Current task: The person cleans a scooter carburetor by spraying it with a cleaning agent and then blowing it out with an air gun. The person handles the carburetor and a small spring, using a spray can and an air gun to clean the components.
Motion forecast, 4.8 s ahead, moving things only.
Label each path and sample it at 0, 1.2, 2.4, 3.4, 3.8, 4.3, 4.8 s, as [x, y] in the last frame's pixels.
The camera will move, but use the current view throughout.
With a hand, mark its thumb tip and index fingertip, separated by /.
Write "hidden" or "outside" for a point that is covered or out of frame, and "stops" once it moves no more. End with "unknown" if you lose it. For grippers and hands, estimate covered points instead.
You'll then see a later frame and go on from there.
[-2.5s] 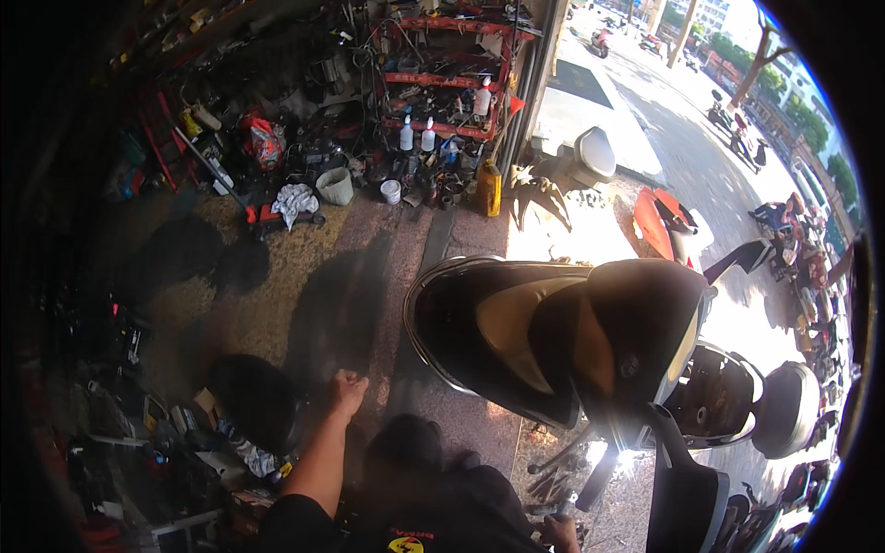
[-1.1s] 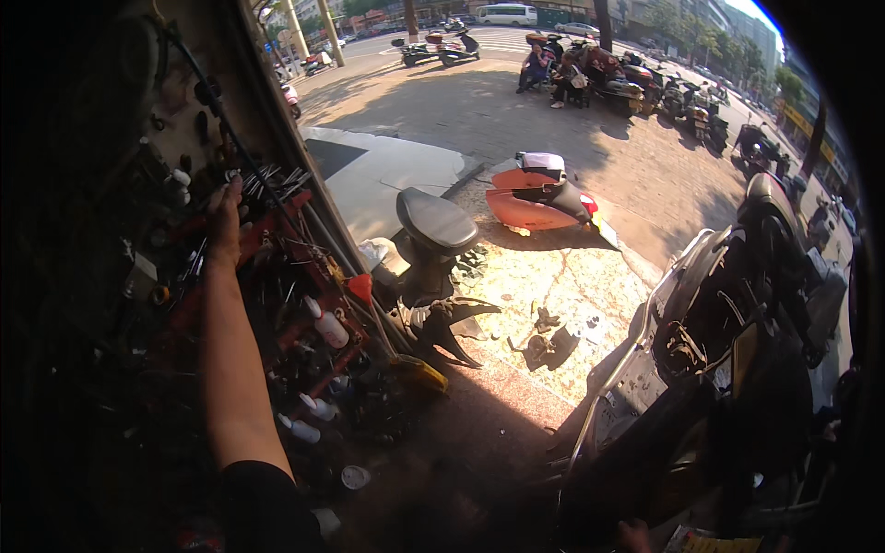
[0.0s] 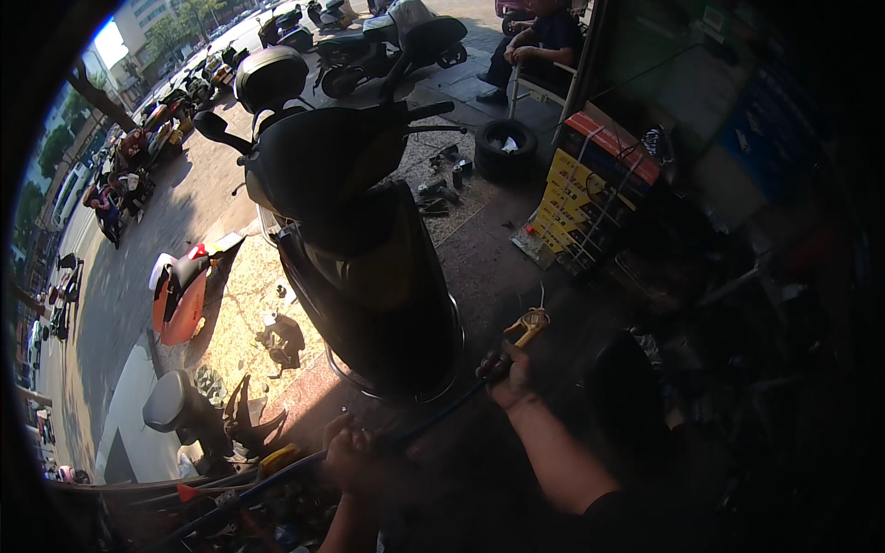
yellow air blow gun with blue hose: [526, 329] [548, 45] [440, 110] [396, 176] [388, 180] [386, 183] [394, 184]
metal carburetor: hidden [400, 208] [400, 208] [369, 182] stops
left hand: [344, 434]/[346, 418] [519, 144]/[523, 144] [426, 138]/[441, 141] [372, 190]/[360, 185] [365, 187]/[355, 179] stops
right hand: [503, 340]/[499, 348] [533, 51]/[535, 46] [434, 115]/[434, 118] [399, 176]/[402, 188] [389, 182]/[396, 191] [388, 183]/[391, 194] [397, 183]/[398, 195]

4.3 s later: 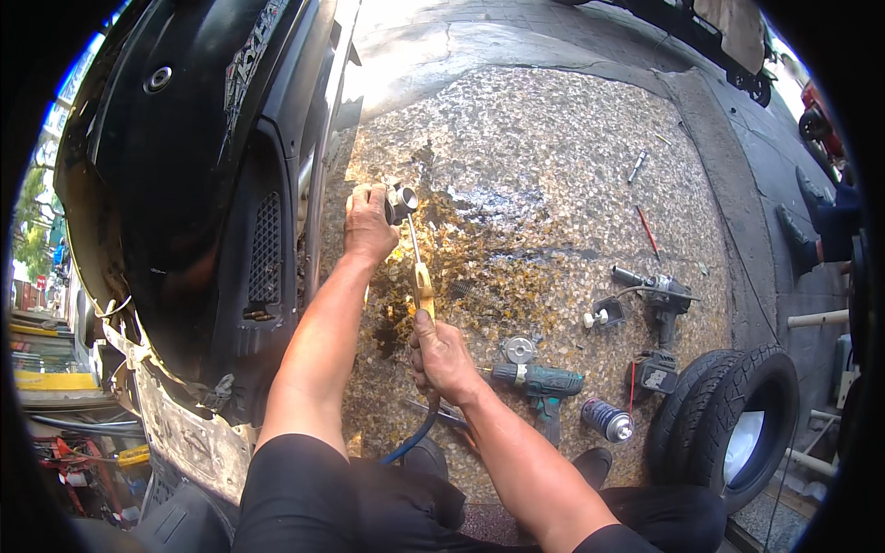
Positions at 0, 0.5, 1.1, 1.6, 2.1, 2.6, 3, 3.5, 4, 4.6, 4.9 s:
yellow air blow gun with blue hose: [425, 290] [444, 317] [434, 290] [438, 293] [420, 309] [422, 301] [423, 304] [431, 304] [430, 304] [438, 308] [438, 308]
metal carburetor: [396, 203] [398, 202] [401, 210] [405, 206] [396, 206] [401, 216] [402, 213] [393, 212] [383, 220] stops
left hand: [388, 223]/[381, 188] [393, 220]/[378, 189] [389, 227]/[383, 193] [394, 223]/[383, 195] [393, 220]/[374, 199] [392, 223]/[380, 201] [390, 220]/[378, 199] [377, 213]/[369, 193] [360, 213]/[380, 200] [350, 205]/[372, 201] [356, 202]/[368, 198]
right hand: [418, 310]/[412, 336] [440, 337]/[423, 361] [432, 308]/[417, 343] [435, 308]/[420, 344] [415, 326]/[410, 360] [418, 317]/[408, 352] [420, 320]/[413, 357] [426, 324]/[417, 359] [427, 321]/[416, 357] [439, 327]/[429, 368] [439, 328]/[432, 369]

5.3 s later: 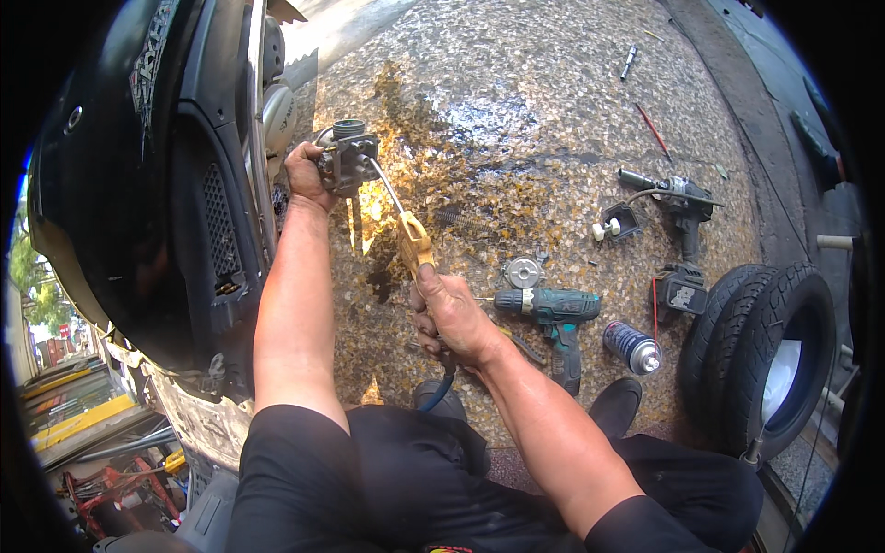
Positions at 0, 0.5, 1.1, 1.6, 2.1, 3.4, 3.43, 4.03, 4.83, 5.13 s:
yellow air blow gun with blue hose: [416, 241] [412, 244] [420, 245] [418, 246] [415, 249] [420, 241] [420, 241] [434, 245] [412, 249] [398, 261]
metal carburetor: [347, 156] [348, 156] [348, 151] [349, 151] [351, 151] [368, 170] [369, 171] [367, 166] [349, 148] [351, 142]
left hand: [316, 145]/[336, 133] [321, 144]/[338, 136] [316, 138]/[327, 133] [319, 137]/[329, 135] [317, 139]/[337, 130] [341, 159]/[377, 135] [343, 159]/[378, 136] [344, 149]/[372, 130] [315, 142]/[341, 129] [317, 138]/[344, 125]
right hand: [423, 262]/[421, 310] [421, 266]/[409, 309] [423, 269]/[418, 311] [423, 270]/[419, 312] [422, 273]/[421, 316] [423, 267]/[418, 310] [424, 266]/[418, 310] [434, 271]/[415, 301] [409, 272]/[412, 310] [400, 287]/[405, 316]

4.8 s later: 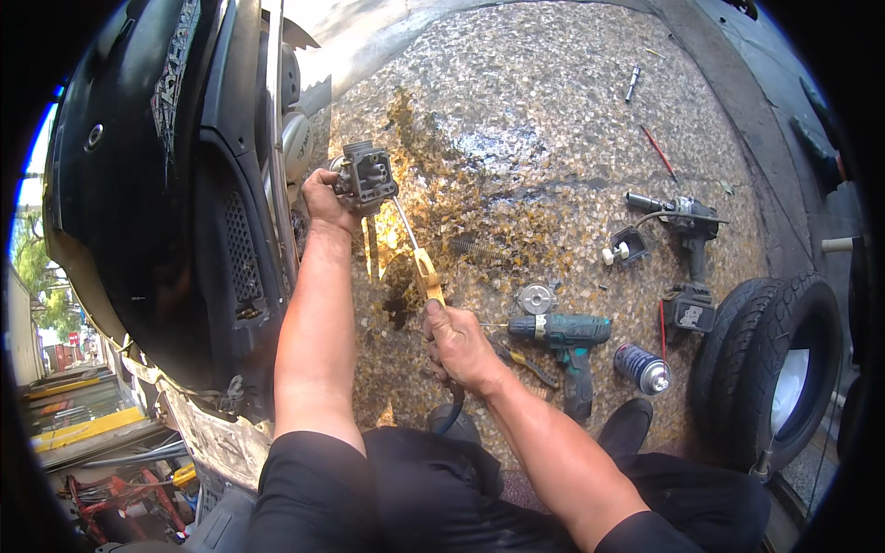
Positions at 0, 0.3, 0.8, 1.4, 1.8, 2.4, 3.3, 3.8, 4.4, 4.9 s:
yellow air blow gun with blue hose: [429, 278] [415, 289] [430, 276] [406, 282] [421, 276] [422, 278] [410, 278] [417, 267] stops
metal carburetor: [365, 177] [367, 172] [372, 174] [375, 175] [376, 182] [375, 179] [396, 176] [395, 184] stops
left hand: [332, 171]/[357, 158] [334, 167]/[360, 155] [344, 165]/[372, 152] [345, 169]/[364, 164] [349, 174]/[370, 165] [347, 169]/[373, 157] [366, 166]/[390, 157] [372, 174]/[380, 171] [393, 193]/[373, 163] [388, 206]/[383, 165]
right hand: [426, 301]/[429, 337] [418, 315]/[422, 343] [422, 301]/[427, 332] [404, 309]/[412, 344] [414, 304]/[418, 333] [416, 302]/[420, 333] [405, 305]/[413, 333] [409, 293]/[414, 324] [418, 290]/[415, 327] [420, 293]/[414, 323]

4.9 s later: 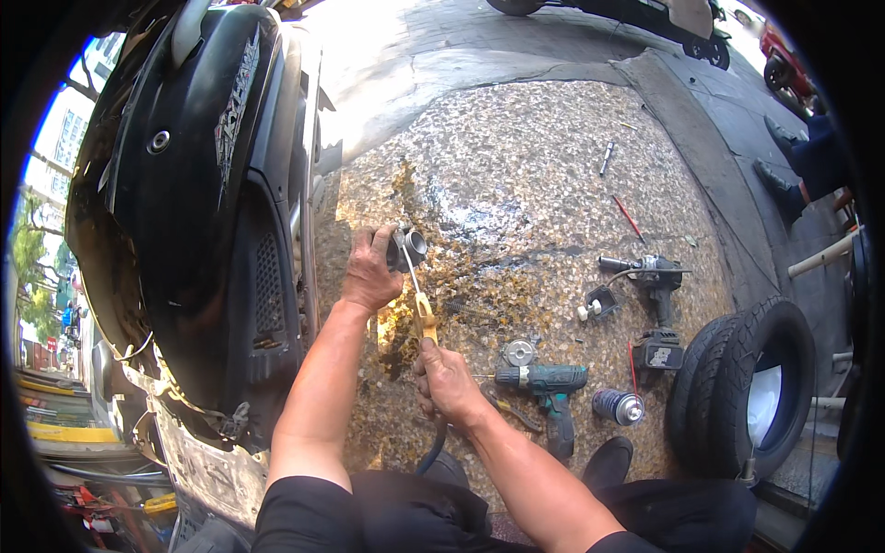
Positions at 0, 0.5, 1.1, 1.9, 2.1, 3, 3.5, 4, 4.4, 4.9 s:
yellow air blow gun with blue hose: [426, 318] [441, 324] [430, 339] [424, 341] [420, 340] [459, 357] [471, 356] [450, 355] [444, 353] [433, 353]
metal carburetor: [404, 247] [386, 242] [370, 235] [375, 239] [378, 243] [392, 283] [399, 316] [428, 391] [420, 388] [420, 390]
left hand: [393, 266]/[393, 230] [363, 243]/[369, 231] [343, 229]/[374, 215] [349, 230]/[379, 218] [350, 230]/[383, 221] [358, 267]/[389, 263] [377, 302]/[380, 297] [439, 422]/[427, 378] [426, 413]/[412, 373] [263, 348]/[265, 338]
right hand: [423, 339]/[414, 368] [440, 348]/[422, 365] [429, 362]/[426, 393] [418, 365]/[418, 388] [418, 364]/[418, 391] [455, 380]/[432, 383] [463, 377]/[446, 377] [436, 382]/[431, 371] [434, 378]/[422, 376] [424, 380]/[412, 376]

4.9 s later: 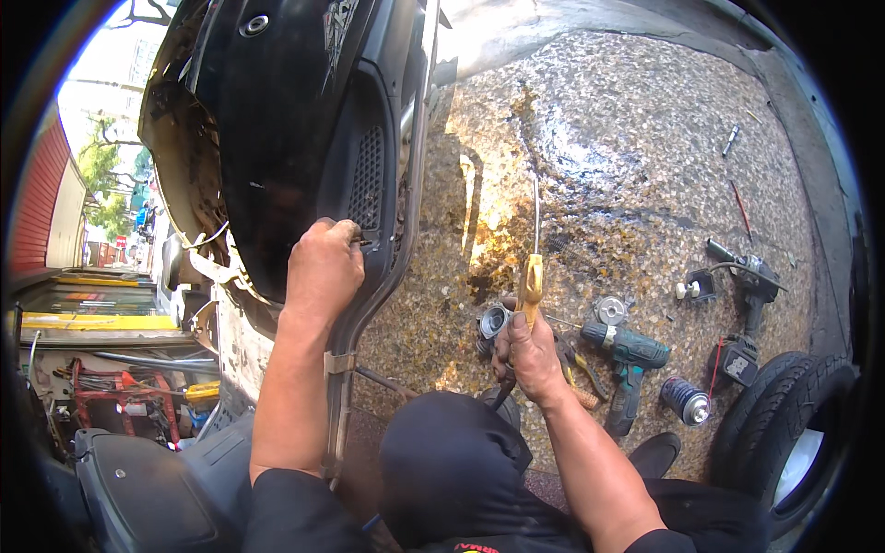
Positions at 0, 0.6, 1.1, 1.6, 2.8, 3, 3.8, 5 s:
yellow air blow gun with blue hose: [531, 286] [521, 288] [493, 296] [507, 280] [504, 280] [506, 278] [511, 285] [505, 290]
small brass jet: hidden [351, 225] [407, 159] [484, 158] [485, 164] [487, 163] [348, 233] hidden
left hand: [350, 245]/[353, 235] [335, 234]/[340, 237] [400, 168]/[400, 156] [477, 152]/[478, 143] [474, 156]/[482, 147] [477, 162]/[487, 155] [336, 242]/[341, 233] [368, 230]/[373, 223]
right hand: [517, 312]/[502, 305] [504, 315]/[497, 304] [497, 333]/[476, 312] [503, 315]/[491, 333] [506, 312]/[493, 336] [506, 309]/[493, 337] [505, 318]/[487, 304] [496, 319]/[485, 317]

